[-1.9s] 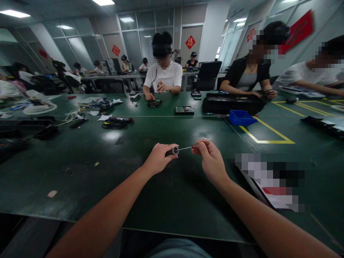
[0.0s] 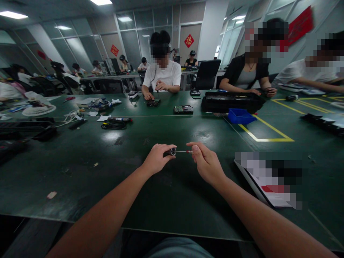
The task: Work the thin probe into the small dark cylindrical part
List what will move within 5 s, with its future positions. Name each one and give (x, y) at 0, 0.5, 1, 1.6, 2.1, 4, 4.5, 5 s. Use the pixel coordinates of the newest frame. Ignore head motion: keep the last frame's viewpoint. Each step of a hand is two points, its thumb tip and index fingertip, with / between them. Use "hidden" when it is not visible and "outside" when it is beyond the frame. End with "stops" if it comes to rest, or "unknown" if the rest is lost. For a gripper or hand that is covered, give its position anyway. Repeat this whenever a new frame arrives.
thin red-handled screwdriver probe: (189, 152) (188, 151) (191, 146) (194, 141) (194, 142) (191, 146) stops
dark cylindrical connector with metal rim: (171, 151) (171, 151) (170, 148) (163, 142) hidden hidden hidden hidden
left hand: (175, 156)/(177, 148) (174, 156)/(177, 148) (172, 152)/(176, 144) (169, 145)/(168, 138) (180, 153)/(180, 150) unknown
right hand: (193, 147)/(186, 145) (192, 147)/(190, 144) (200, 139)/(197, 144) (202, 139)/(199, 140) (203, 139)/(200, 140) (198, 140)/(195, 142) stops

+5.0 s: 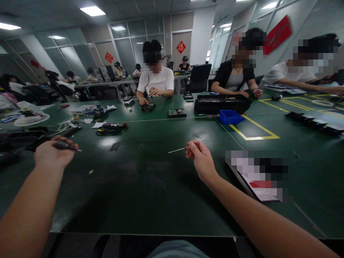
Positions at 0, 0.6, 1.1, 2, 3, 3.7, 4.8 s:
dark cylindrical connector with metal rim: (63, 145) (154, 148) (163, 155) (166, 153) stops
left hand: (59, 143)/(60, 139) (155, 145)/(158, 136) (164, 159)/(169, 149) (169, 157)/(172, 148) stops
right hand: (190, 142)/(187, 145) (190, 142)/(187, 145) (189, 143)/(186, 145) (189, 143)/(186, 144) (183, 150)/(180, 149) (186, 147)/(184, 145) (187, 143)/(185, 148)

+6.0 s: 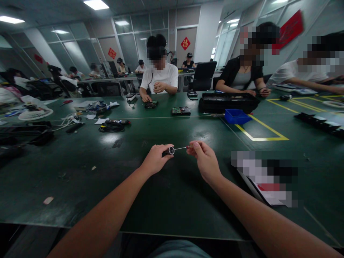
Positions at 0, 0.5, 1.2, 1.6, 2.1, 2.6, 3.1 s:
dark cylindrical connector with metal rim: (169, 150) (169, 150) (168, 152) (168, 152) (168, 153) (168, 150) (154, 142)
left hand: (172, 155)/(175, 146) (171, 154)/(174, 146) (170, 156)/(174, 148) (170, 156)/(174, 147) (170, 157)/(175, 149) (170, 154)/(172, 147) (162, 139)/(161, 141)

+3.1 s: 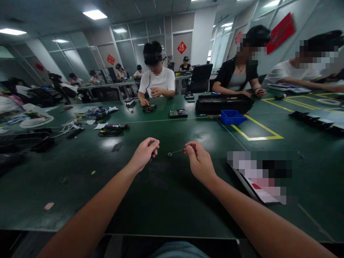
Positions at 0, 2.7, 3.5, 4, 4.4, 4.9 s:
thin red-handled screwdriver probe: (183, 150) (180, 154) (183, 149) (182, 157) (183, 148) (183, 150)
dark cylindrical connector with metal rim: hidden (49, 154) (167, 153) stops
left hand: (159, 141)/(159, 144) (45, 151)/(43, 147) (167, 153)/(173, 146) (168, 157)/(172, 150) stops

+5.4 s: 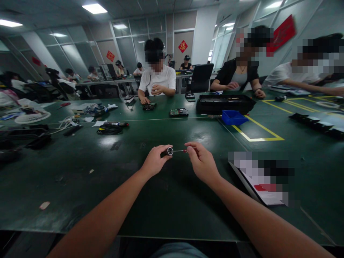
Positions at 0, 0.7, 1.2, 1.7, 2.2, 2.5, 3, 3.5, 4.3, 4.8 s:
right hand: (188, 148)/(184, 146) (195, 141)/(192, 145) (193, 142)/(190, 144) (188, 146)/(187, 147) (192, 147)/(187, 143) (193, 144)/(188, 149) (193, 142)/(190, 146) (193, 142)/(190, 145) (190, 142)/(190, 151) (187, 148)/(186, 149)

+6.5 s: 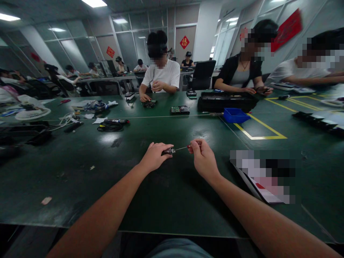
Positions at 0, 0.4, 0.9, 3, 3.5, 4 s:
dark cylindrical connector with metal rim: (168, 150) (165, 145) (162, 146) hidden hidden hidden
left hand: (171, 155)/(173, 146) (169, 149)/(169, 141) (169, 146)/(167, 146) unknown

